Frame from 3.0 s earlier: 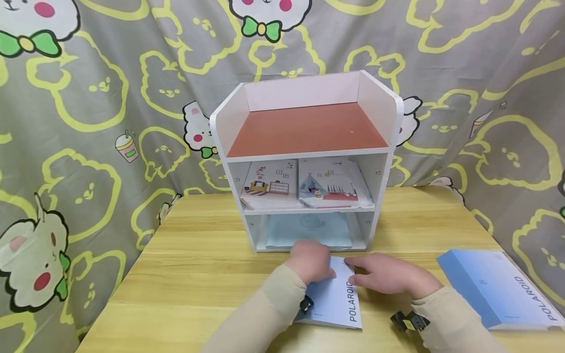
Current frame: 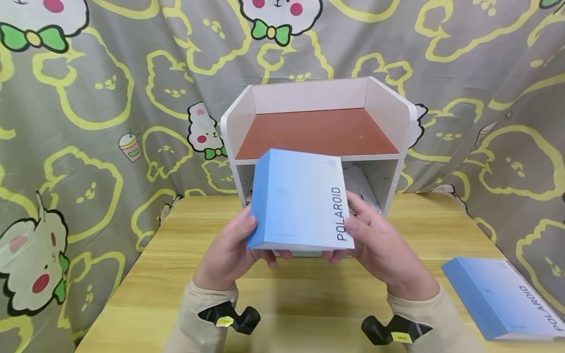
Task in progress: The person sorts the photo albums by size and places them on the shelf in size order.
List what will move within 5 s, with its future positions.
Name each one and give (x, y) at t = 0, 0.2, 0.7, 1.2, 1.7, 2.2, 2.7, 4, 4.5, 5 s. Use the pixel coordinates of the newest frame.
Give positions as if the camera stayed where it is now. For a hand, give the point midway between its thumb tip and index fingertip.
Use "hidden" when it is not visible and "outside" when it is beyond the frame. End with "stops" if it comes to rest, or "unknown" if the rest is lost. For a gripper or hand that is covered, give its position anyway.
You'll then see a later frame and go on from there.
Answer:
blue Polaroid photo album: (300, 200) (294, 186) (278, 160) (271, 150) (272, 141) stops
blue Polaroid photo album: (503, 297) (503, 297) (503, 297) (503, 297) (503, 297) (503, 297) (503, 297) (503, 297) (495, 297) (490, 296)
left hand: (272, 206) (262, 194) (240, 174) (232, 170) (232, 171) (244, 180) (247, 180) (248, 184) (252, 196) (292, 227)
right hand: (335, 207) (328, 192) (312, 182) (307, 197) (298, 193) (292, 194) (289, 190) (397, 230) unknown

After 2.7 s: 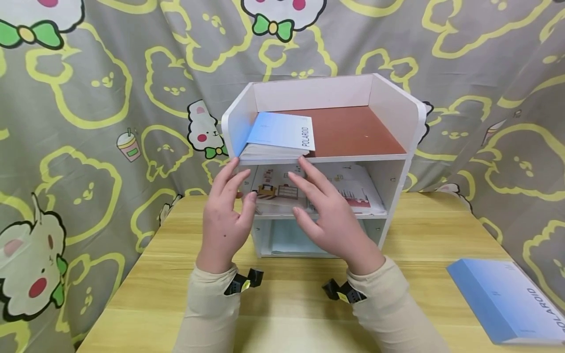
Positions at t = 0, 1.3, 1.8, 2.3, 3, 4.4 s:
blue Polaroid photo album: (508, 300) (508, 300) (501, 300) (498, 300) (427, 306) (345, 298)
left hand: (249, 182) (250, 185) (254, 198) (296, 229) (317, 266) (317, 274)
right hand: (293, 191) (403, 232) unknown

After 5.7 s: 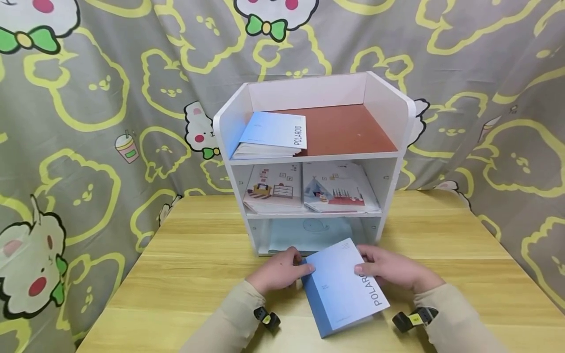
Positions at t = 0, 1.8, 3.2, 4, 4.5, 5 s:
blue Polaroid photo album: (343, 287) (355, 237) (367, 158) (362, 142) (363, 139) hidden
left hand: (309, 268) (326, 234) (324, 174) (320, 176) (326, 180) unknown
right hand: (351, 268) (381, 211) (421, 188) (326, 203) (357, 191) unknown

